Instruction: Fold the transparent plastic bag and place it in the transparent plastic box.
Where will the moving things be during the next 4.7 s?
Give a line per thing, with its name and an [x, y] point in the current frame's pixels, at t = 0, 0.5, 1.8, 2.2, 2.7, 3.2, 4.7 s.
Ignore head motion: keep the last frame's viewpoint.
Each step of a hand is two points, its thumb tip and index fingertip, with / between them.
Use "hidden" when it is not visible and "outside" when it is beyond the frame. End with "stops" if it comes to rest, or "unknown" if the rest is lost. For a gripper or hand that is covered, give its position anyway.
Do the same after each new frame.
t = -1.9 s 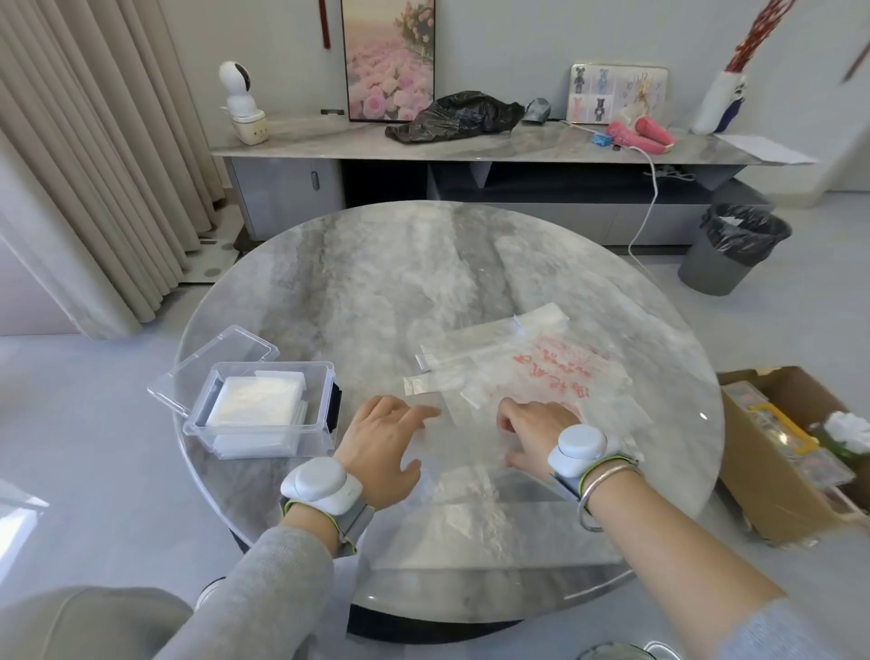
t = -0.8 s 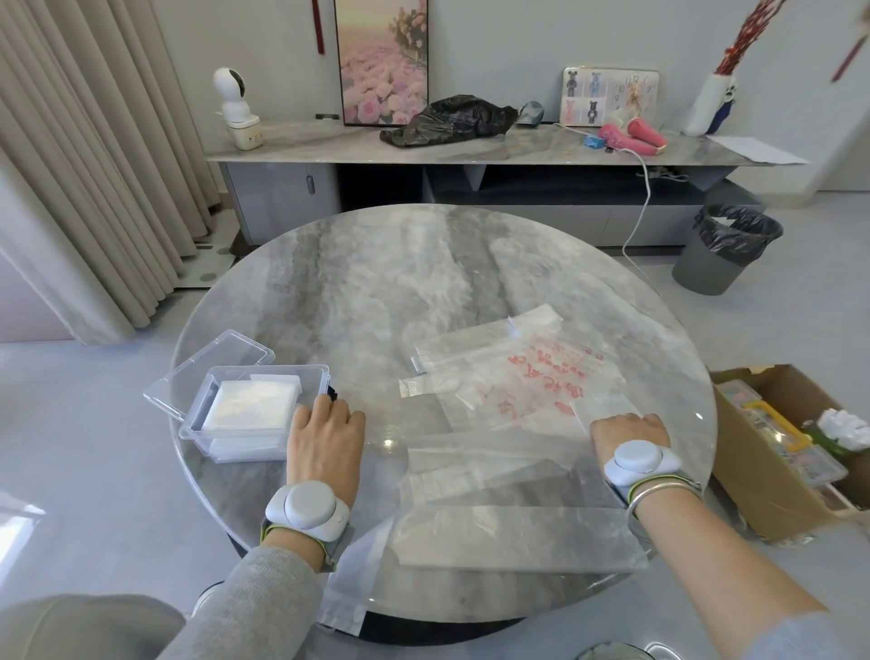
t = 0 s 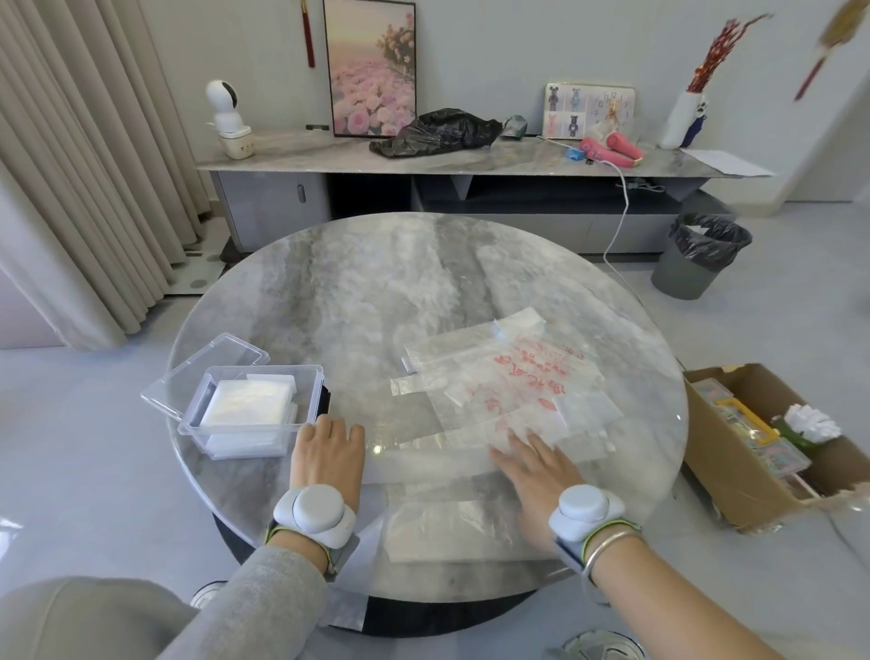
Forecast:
left hand: [336, 459]/[351, 435] [423, 517]/[422, 471] [405, 502]/[434, 474] [453, 501]/[459, 453] [439, 503]/[440, 459] [436, 500]/[436, 458] [434, 508]/[446, 470]
right hand: [533, 500]/[491, 436] [517, 515]/[488, 451] [504, 506]/[479, 459] [494, 497]/[482, 470] [555, 492]/[578, 445] [529, 476]/[560, 460] [538, 499]/[561, 497]

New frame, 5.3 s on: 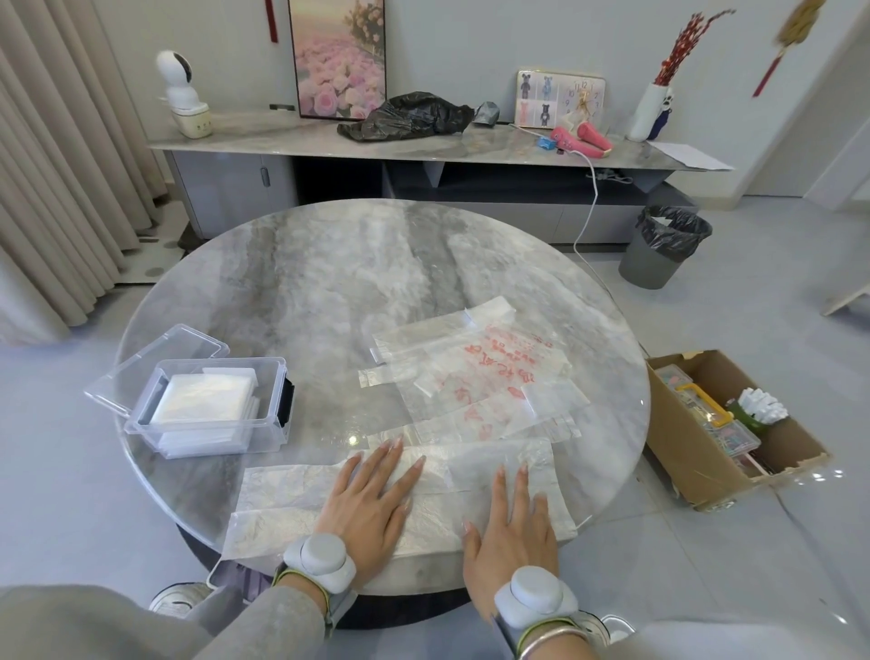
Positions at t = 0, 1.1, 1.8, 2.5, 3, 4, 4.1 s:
transparent plastic bag: [419, 501] [414, 488] [417, 469] [416, 469] [415, 468] [420, 457] [415, 461]
left hand: [403, 501]/[415, 461] [421, 535]/[402, 501] [366, 450]/[368, 428] [403, 492]/[404, 448] [404, 491]/[406, 445] [389, 451]/[391, 416] [383, 461]/[388, 451]
right hand: [461, 531]/[501, 473] [453, 511]/[436, 490] [494, 446]/[502, 428] [437, 484]/[470, 455] [521, 447]/[544, 427] [510, 403]/[532, 378] [505, 403]/[527, 376]

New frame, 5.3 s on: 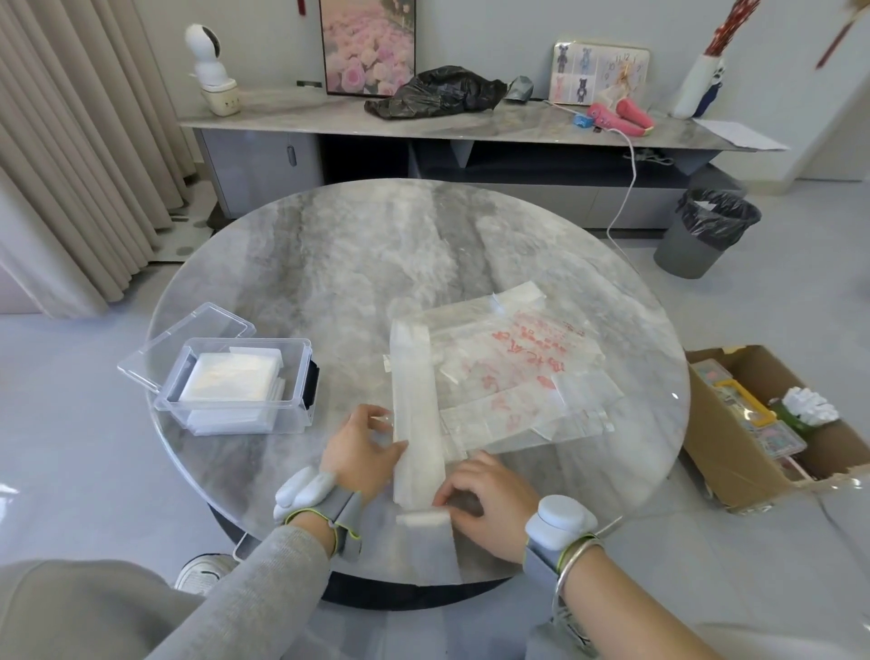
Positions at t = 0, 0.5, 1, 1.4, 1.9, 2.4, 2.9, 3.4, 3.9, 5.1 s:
transparent plastic bag: [417, 435] [411, 420] [411, 421] [406, 420] [406, 420] [406, 420] [424, 420] [434, 436] [439, 435] [429, 438]
left hand: [404, 440]/[388, 417] [385, 464]/[396, 451] [395, 452]/[384, 434] [404, 463]/[410, 426] [405, 458]/[410, 426] [402, 456]/[408, 425] [413, 467]/[416, 454] [432, 469]/[418, 470] [410, 448]/[413, 458] [416, 463]/[420, 433]
right hand: [445, 503]/[436, 503] [433, 463]/[438, 479] [433, 456]/[443, 479] [430, 455]/[445, 478] [424, 473]/[432, 437] [443, 507]/[429, 494] [437, 477]/[437, 487] [467, 447]/[473, 468] [444, 456]/[451, 464] [440, 455]/[448, 462]

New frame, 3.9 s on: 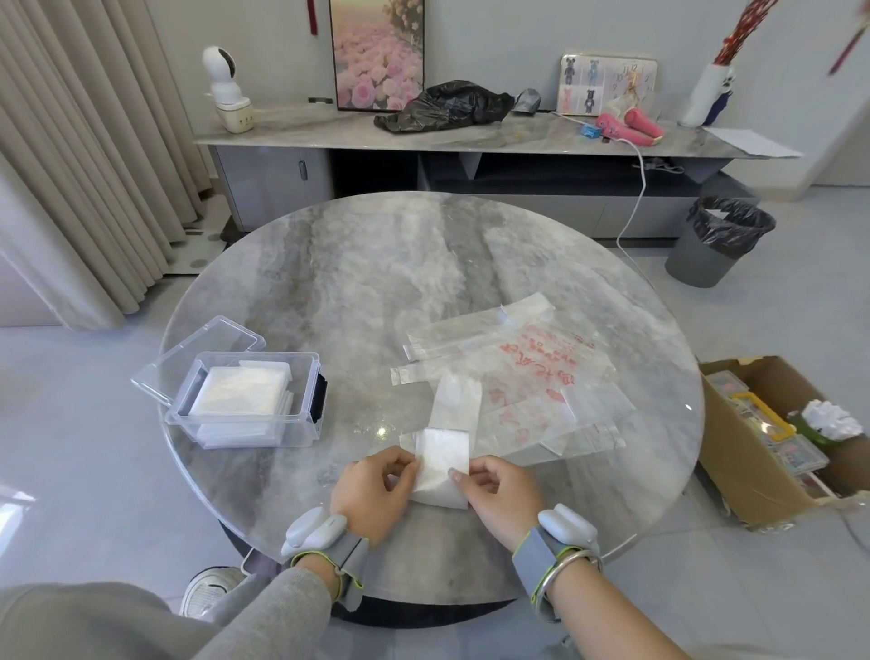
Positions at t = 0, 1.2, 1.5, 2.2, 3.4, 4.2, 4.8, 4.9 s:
transparent plastic bag: [446, 449] [435, 452] [437, 453] [439, 451] [435, 440] [447, 461] [452, 472] [451, 471]
left hand: [416, 462]/[419, 473] [422, 478]/[427, 447] [424, 491]/[432, 449] [427, 491]/[435, 450] [427, 494]/[439, 459] [427, 481]/[426, 459] [430, 473]/[419, 478] [430, 472]/[419, 479]
right hand: [451, 471]/[458, 479] [446, 469]/[454, 477] [445, 470]/[467, 458] [449, 467]/[467, 458] [456, 543]/[449, 475] [469, 464]/[466, 464] [468, 459]/[476, 439] [464, 460]/[481, 431]

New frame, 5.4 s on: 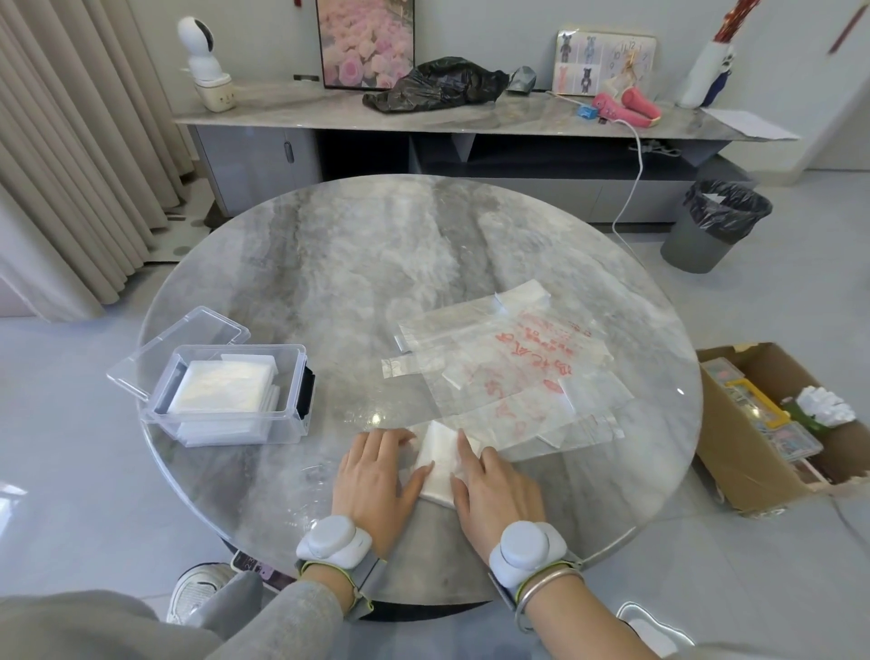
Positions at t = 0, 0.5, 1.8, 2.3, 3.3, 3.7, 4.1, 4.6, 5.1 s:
transparent plastic bag: [438, 464] [448, 467] [414, 398] [292, 362] [175, 386] [187, 390] [203, 391] stops
transparent plastic bag: [499, 370] [499, 370] [499, 370] [499, 370] [499, 370] [499, 370] [508, 370] [461, 397] [472, 410]
left hand: [428, 461]/[412, 443] [429, 473]/[434, 440] [384, 400]/[366, 374] [269, 356]/[252, 327] [174, 432]/[203, 409] [182, 429]/[206, 409] [220, 397]/[230, 367] [424, 496]/[426, 446] [387, 498]/[420, 449]
right hand: [452, 509]/[464, 453] [466, 439]/[474, 429] [442, 389]/[450, 394] [343, 369]/[351, 375] [241, 369]/[273, 364] [271, 399]/[252, 384] [414, 381]/[398, 360] [447, 515]/[457, 475] [449, 505]/[435, 473]

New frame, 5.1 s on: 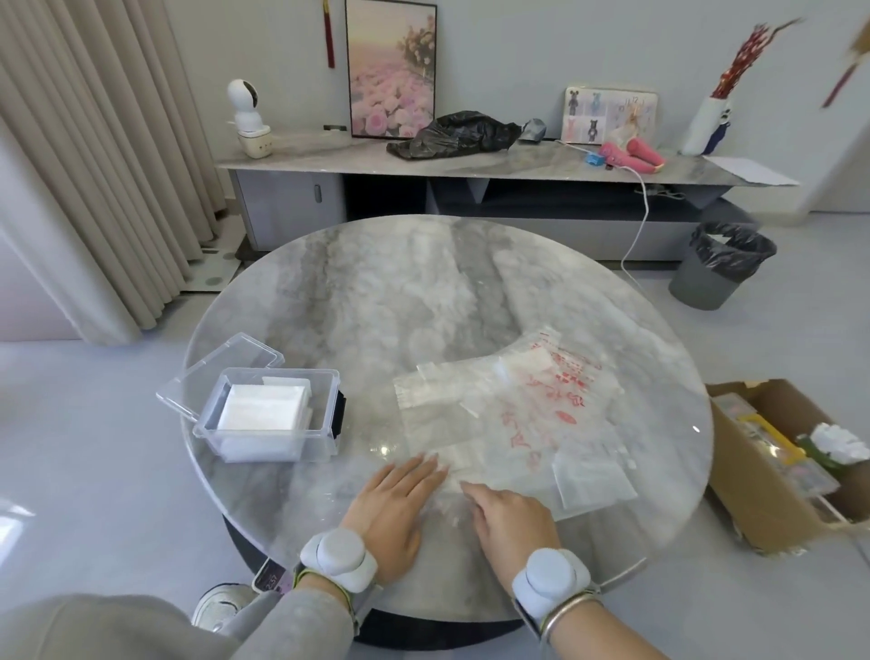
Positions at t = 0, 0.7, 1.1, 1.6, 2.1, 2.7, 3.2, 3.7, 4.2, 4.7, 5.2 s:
transparent plastic bag: [489, 435] [475, 454] [455, 458] [468, 468] [471, 456] [473, 443] [472, 450] [472, 451] [472, 453] [474, 460] [461, 483]
left hand: [412, 516]/[442, 471] [359, 511]/[400, 480] [357, 508]/[388, 483] [356, 513]/[387, 481] [368, 523]/[385, 488] [374, 480]/[367, 481] [375, 459]/[372, 477] [374, 475]/[360, 463] [388, 496]/[396, 473] [374, 501]/[395, 499] [421, 433]/[433, 396]
right hand: [470, 525]/[456, 494] [498, 515]/[523, 480] [458, 452]/[478, 414] [524, 412]/[558, 385] [420, 589]/[439, 510] [466, 510]/[468, 491] [493, 473]/[514, 482] [490, 477]/[503, 457] [484, 482]/[488, 453] [474, 513]/[468, 461] [489, 446]/[483, 427]

